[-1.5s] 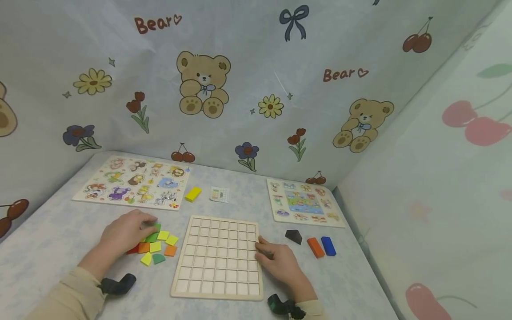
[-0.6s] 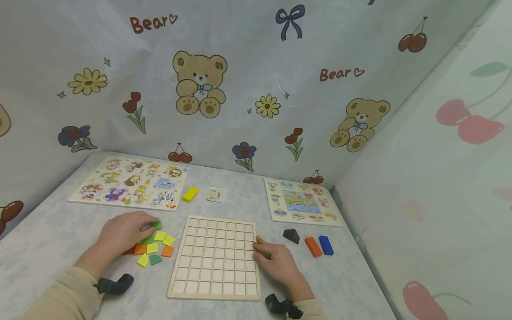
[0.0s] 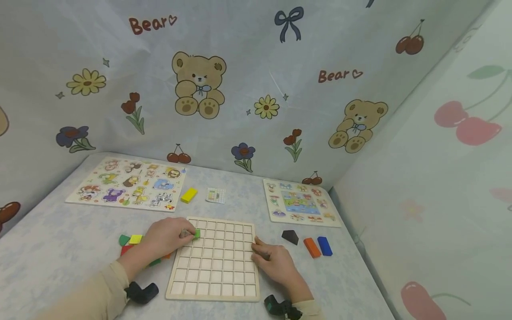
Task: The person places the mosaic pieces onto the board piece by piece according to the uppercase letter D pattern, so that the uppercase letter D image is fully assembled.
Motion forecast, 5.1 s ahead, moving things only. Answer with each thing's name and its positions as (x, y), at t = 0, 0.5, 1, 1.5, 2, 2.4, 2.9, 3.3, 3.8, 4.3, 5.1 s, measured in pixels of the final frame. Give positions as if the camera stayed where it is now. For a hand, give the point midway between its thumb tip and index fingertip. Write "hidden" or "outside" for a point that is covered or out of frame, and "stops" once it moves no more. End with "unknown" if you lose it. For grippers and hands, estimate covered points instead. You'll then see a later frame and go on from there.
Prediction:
green square tile: (146, 239) (146, 239) (146, 239) (146, 239) (147, 239) (148, 238) (186, 230) (210, 230) stops
left hand: (197, 238) (201, 237) (198, 231) (150, 231) (149, 243) (150, 238) (188, 227) (214, 228) (214, 232) (179, 226) (172, 245)

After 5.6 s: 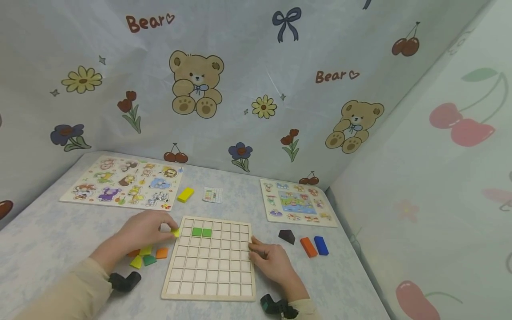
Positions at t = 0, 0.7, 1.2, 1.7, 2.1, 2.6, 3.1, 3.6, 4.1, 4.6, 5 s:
yellow square tile: (176, 234) (215, 234) stops
yellow square tile: (154, 236) (154, 236) (154, 236) (154, 236) (154, 236) (156, 235) (156, 235) (161, 234) (192, 241) stops
left hand: (179, 237) (217, 238) (220, 239) (220, 236) (181, 220) (157, 236) (158, 239) (165, 238) (193, 244) (195, 246) (190, 240)

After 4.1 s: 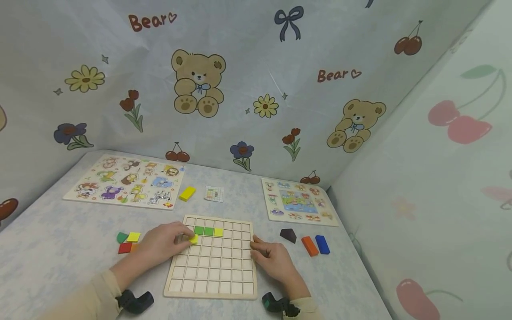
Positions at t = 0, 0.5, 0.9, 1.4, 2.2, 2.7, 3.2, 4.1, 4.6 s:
yellow square tile: (134, 236) (134, 236) (134, 236) (134, 236) (148, 234) (188, 246) (196, 250) stops
left hand: (195, 243) (197, 245) (193, 239) (141, 230) (148, 237) (188, 250) (197, 255) (155, 239) (154, 246)

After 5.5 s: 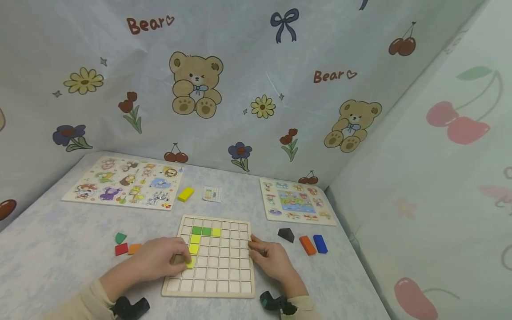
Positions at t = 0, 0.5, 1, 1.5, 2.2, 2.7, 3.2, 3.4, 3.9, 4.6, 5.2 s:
orange square tile: (162, 251) (162, 251) (162, 251) (165, 251) (185, 273) (190, 271) stops
orange square tile: (134, 249) (134, 249) (134, 249) (134, 249) (134, 249) (134, 249) (134, 249) (134, 249) (151, 242) (187, 257) (200, 273)
left hand: (190, 268) (189, 259) (151, 244) (167, 255) (187, 275) (191, 278) (158, 245) (138, 249) (152, 247) (188, 261) (201, 280)

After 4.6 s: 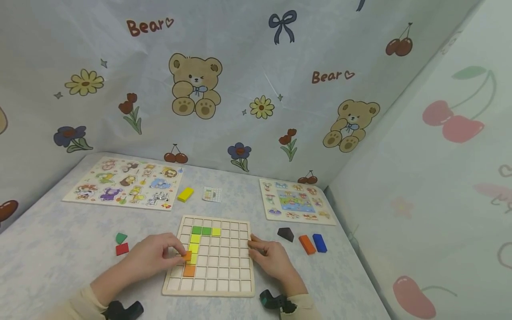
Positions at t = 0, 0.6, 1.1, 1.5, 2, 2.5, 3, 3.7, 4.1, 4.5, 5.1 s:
orange square tile: (187, 256) (200, 272) stops
yellow quarter-circle tile: (138, 261) (138, 261) (138, 261) (138, 261) (138, 261) (138, 261) (138, 261) (139, 256) (139, 257) (138, 254) (197, 267)
left hand: (187, 260) (201, 278) (205, 278) (196, 261) (149, 245) (151, 253) (138, 251) (146, 260) (144, 258) (143, 256) (203, 269)

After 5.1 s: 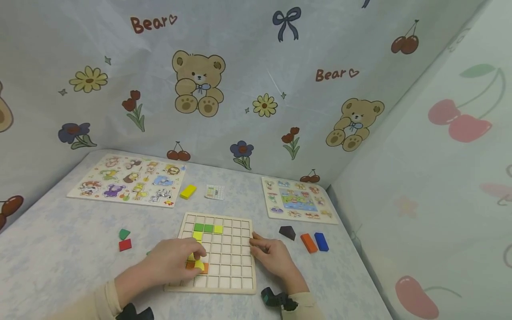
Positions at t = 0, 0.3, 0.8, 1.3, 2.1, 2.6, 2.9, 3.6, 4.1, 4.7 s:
yellow quarter-circle tile: (199, 265) (211, 268) (212, 268) (211, 268) (214, 270) stops
left hand: (205, 266) (215, 271) (217, 272) (216, 273) (217, 274) (220, 265) (220, 265) (219, 273) stops

